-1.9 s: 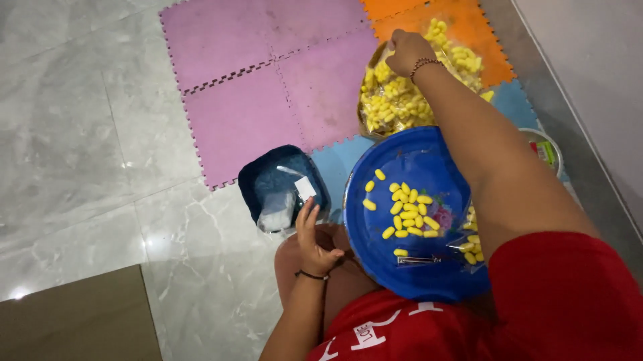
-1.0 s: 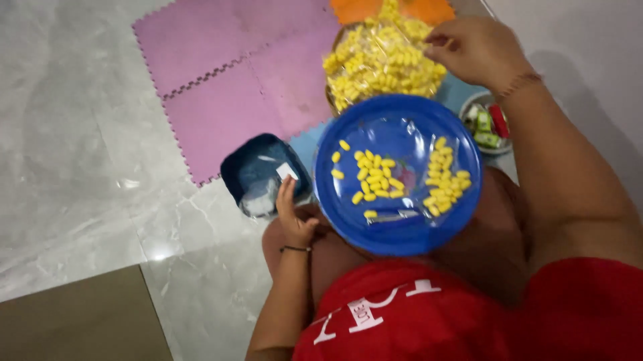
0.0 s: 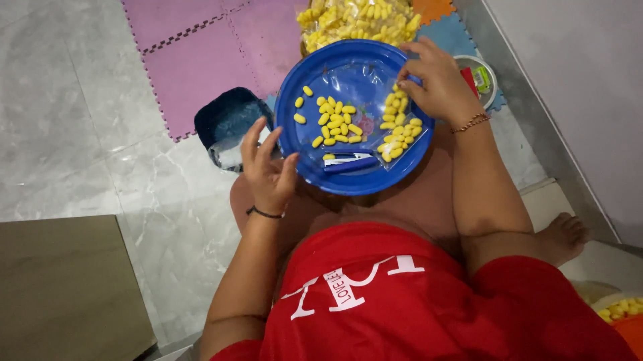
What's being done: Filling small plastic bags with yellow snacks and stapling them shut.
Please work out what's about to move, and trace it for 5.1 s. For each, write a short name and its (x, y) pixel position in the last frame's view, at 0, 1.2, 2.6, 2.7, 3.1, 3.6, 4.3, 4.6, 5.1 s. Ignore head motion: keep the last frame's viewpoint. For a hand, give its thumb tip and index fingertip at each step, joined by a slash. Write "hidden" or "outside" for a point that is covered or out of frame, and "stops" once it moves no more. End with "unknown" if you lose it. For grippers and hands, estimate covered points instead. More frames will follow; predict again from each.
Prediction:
blue stapler: (350, 161) (350, 161) (350, 161) (350, 161) (350, 161) (350, 161) (347, 161) (351, 151) (373, 113)
small clear bag of yellow snacks: (396, 106) (344, 143) (342, 139) (342, 142) (337, 146) (339, 150) (310, 144) (308, 146) (331, 145)
left hand: (298, 152)/(280, 130) (341, 139)/(343, 135) (348, 144)/(346, 133) (348, 146)/(345, 133) (338, 135)/(339, 131) (346, 141)/(342, 132) (320, 128)/(315, 125) (321, 129)/(316, 125) (350, 139)/(346, 131)
right hand: (403, 86)/(403, 83) (353, 142)/(353, 129) (356, 132)/(353, 122) (353, 136)/(354, 131) (350, 131)/(352, 134) (349, 129)/(350, 129) (350, 179)/(349, 148) (351, 164)/(348, 138) (353, 129)/(360, 104)

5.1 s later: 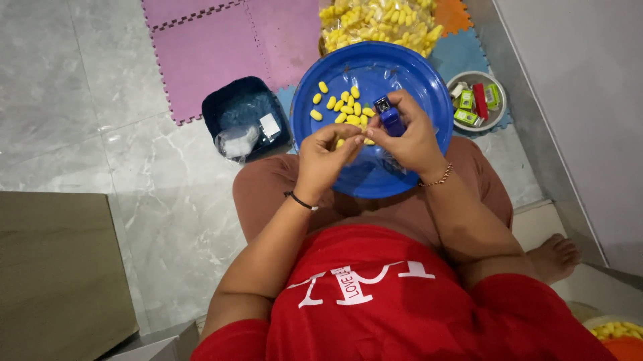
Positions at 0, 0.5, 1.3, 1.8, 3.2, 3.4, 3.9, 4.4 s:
blue stapler: (390, 116) (395, 117) (394, 141) (389, 141) (395, 133) (403, 122) (400, 118) (401, 136)
small clear bag of yellow snacks: (349, 142) (353, 141) (365, 138) (364, 137) (365, 133) (364, 135) (368, 145) (369, 137)
left hand: (362, 139)/(359, 131) (360, 132)/(360, 127) (373, 133)/(374, 130) (374, 152)/(376, 115) (367, 128)/(371, 124) (362, 128)/(368, 125) (371, 135)/(375, 130) (370, 134)/(376, 129)
right hand: (366, 129)/(377, 105) (374, 129)/(384, 105) (397, 154)/(404, 128) (393, 148)/(400, 127) (393, 141)/(402, 120) (396, 140)/(402, 113) (380, 138)/(385, 112) (392, 159)/(398, 122)

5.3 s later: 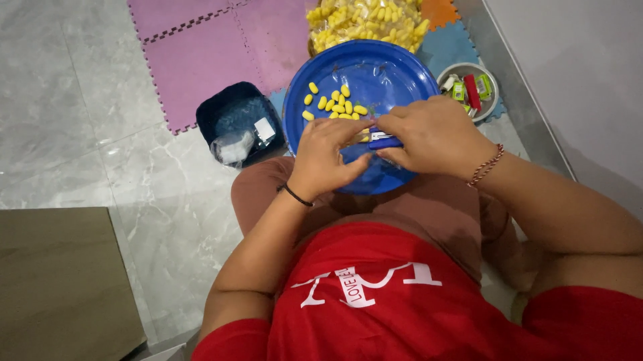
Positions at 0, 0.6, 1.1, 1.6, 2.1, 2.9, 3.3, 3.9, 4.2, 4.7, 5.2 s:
blue stapler: (385, 138) (378, 144) (372, 146) (356, 137) (333, 162) (360, 158) stops
small clear bag of yellow snacks: (360, 137) (360, 145) (351, 150) (315, 126) (329, 124) (350, 126) (341, 119) (350, 129) (352, 126) (343, 149) (432, 111)
left hand: (370, 158)/(372, 124) (372, 156)/(370, 131) (369, 155)/(367, 134) (309, 125)/(304, 107) (321, 125)/(311, 113) (345, 133)/(333, 116) (341, 135)/(343, 120) (352, 140)/(342, 138) (359, 156)/(332, 116) (358, 173)/(354, 155) (301, 151)/(284, 121)
right hand: (384, 153)/(382, 125) (384, 157)/(383, 129) (379, 156)/(380, 135) (354, 158)/(357, 124) (332, 182)/(336, 153) (350, 140)/(359, 128) (342, 153)/(347, 132) (354, 154)/(363, 138) (354, 147)/(365, 141) (358, 165)/(366, 125) (457, 112)/(470, 104)

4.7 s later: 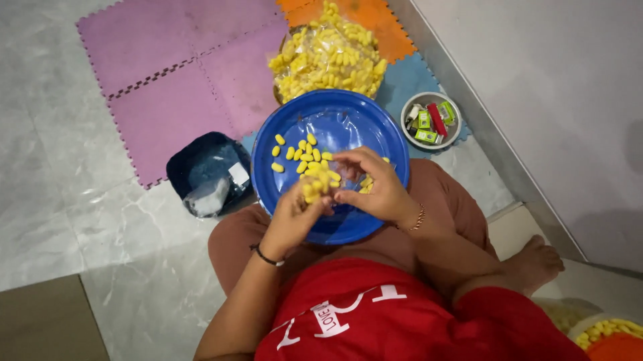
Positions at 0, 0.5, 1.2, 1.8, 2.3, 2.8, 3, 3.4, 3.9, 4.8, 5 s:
small clear bag of yellow snacks: (318, 183) (392, 141) (399, 59) (393, 60) (390, 66) hidden hidden hidden hidden hidden hidden
small clear bag of yellow snacks: (370, 183) (370, 183) (370, 183) (370, 183) (370, 183) (370, 183) (370, 183) (370, 183) (370, 183) (370, 183) (326, 240)
left hand: (335, 203)/(329, 186) (275, 193)/(257, 166) (262, 220)/(246, 185) (265, 213)/(248, 183) (263, 212)/(246, 185) (234, 194)/(248, 189) (216, 199)/(200, 192) (207, 209)/(200, 201) (219, 201)/(207, 195) (273, 187)/(262, 178) (340, 208)/(321, 168)
right hand: (331, 198)/(334, 160) (416, 138)/(427, 129) (413, 52)/(417, 59) (396, 49)/(413, 58) (422, 50)/(421, 44) (456, 145)/(459, 141) (433, 164)/(431, 166) (416, 172)/(414, 171) (415, 181)/(415, 183) (389, 178)/(394, 175) (375, 183)/(373, 178)

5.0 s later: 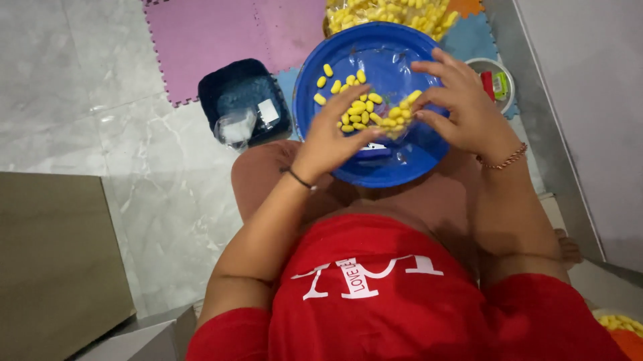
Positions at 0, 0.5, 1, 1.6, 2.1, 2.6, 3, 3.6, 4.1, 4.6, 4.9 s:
blue stapler: (373, 150) (373, 150) (373, 150) (373, 150) (373, 150) (373, 150) (373, 150) (358, 153) (412, 110) (418, 111) (432, 120)
small clear bag of yellow snacks: (399, 115) (362, 119) (363, 126) (366, 140) (367, 134) (369, 136) (359, 134) (344, 126) (364, 136) (369, 144) (368, 135)
left hand: (378, 136)/(369, 90) (361, 125)/(355, 113) (360, 129)/(359, 122) (358, 127)/(364, 128) (351, 116)/(367, 120) (358, 120)/(371, 123) (361, 120)/(362, 116) (342, 109)/(342, 106) (379, 132)/(377, 127) (382, 130)/(382, 123) (380, 133)/(382, 124)
right hand: (419, 117)/(419, 111) (378, 131)/(376, 108) (372, 130)/(378, 122) (376, 120)/(375, 131) (381, 112)/(386, 117) (380, 117)/(384, 119) (392, 109)/(388, 110) (365, 166)/(366, 141) (385, 127)/(398, 105) (388, 126)/(403, 106) (415, 144)/(425, 102)

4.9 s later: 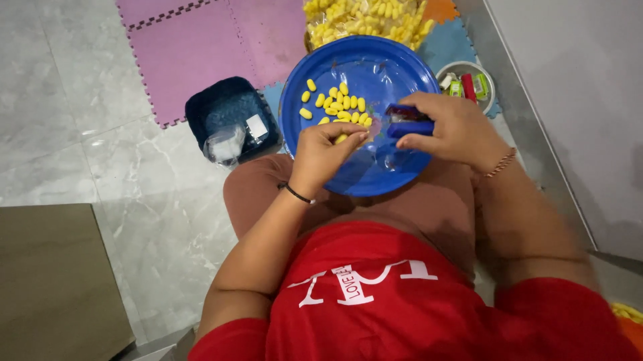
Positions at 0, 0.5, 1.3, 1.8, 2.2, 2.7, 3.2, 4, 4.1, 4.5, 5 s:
blue stapler: (408, 121) (394, 138) (390, 140) (388, 146) (387, 150) (385, 152) (384, 152) (382, 152) (382, 152) (383, 144) (387, 134)
small clear bag of yellow snacks: (349, 140) (354, 143) (358, 141) (363, 145) (367, 150) (368, 149) (367, 150) (366, 150) (365, 150) (348, 145) (352, 149)
left hand: (361, 137)/(362, 129) (367, 138)/(373, 131) (367, 135)/(375, 127) (380, 163)/(379, 125) (385, 167)/(381, 132) (382, 164)/(383, 136) (381, 163)/(382, 137) (380, 161)/(382, 137) (381, 160)/(381, 136) (362, 145)/(366, 138) (364, 150)/(369, 140)
right hand: (396, 146)/(402, 104) (393, 153)/(402, 121) (392, 149)/(405, 125) (395, 153)/(401, 128) (396, 158)/(399, 133) (396, 162)/(397, 136) (395, 160)/(396, 135) (390, 159)/(393, 136) (390, 157)/(392, 137) (382, 156)/(394, 129) (375, 152)/(376, 125)

